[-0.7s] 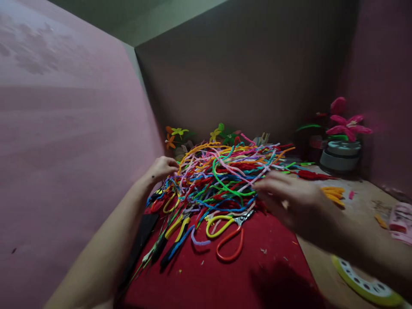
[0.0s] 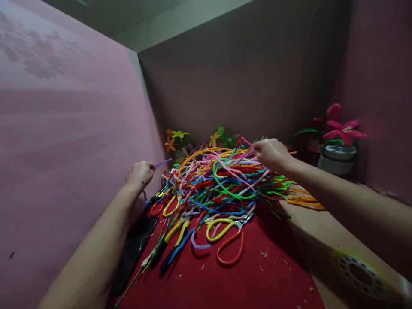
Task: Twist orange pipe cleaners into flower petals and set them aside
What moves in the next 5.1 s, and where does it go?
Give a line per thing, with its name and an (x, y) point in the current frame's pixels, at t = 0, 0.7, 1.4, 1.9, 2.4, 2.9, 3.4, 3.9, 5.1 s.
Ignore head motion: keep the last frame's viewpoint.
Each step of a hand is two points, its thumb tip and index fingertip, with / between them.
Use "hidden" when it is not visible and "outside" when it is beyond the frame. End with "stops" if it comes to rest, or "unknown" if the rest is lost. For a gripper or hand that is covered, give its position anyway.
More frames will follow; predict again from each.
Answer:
purple pipe cleaner: (152, 168) (224, 169) (228, 168) (232, 166) (266, 197) (267, 211) (272, 229) (301, 261) (318, 259)
purple pipe cleaner: hidden hidden (278, 118) (287, 183) (273, 202) (282, 245) (282, 244) (286, 238) (282, 225)
left hand: (156, 168)/(158, 170) (224, 173)/(228, 164) (224, 177)/(227, 172) (239, 158)/(239, 162) (275, 188)/(269, 197) (266, 173)/(265, 179) (265, 187)/(254, 191) (271, 202)/(266, 209) (245, 204)/(240, 212)
right hand: (256, 152)/(253, 154) (290, 132)/(286, 136) (272, 125)/(263, 126) (279, 176)/(279, 174) (265, 194)/(264, 196) (261, 209)/(262, 218) (263, 212)/(258, 220) (268, 205)/(267, 215) (270, 208)/(272, 205)

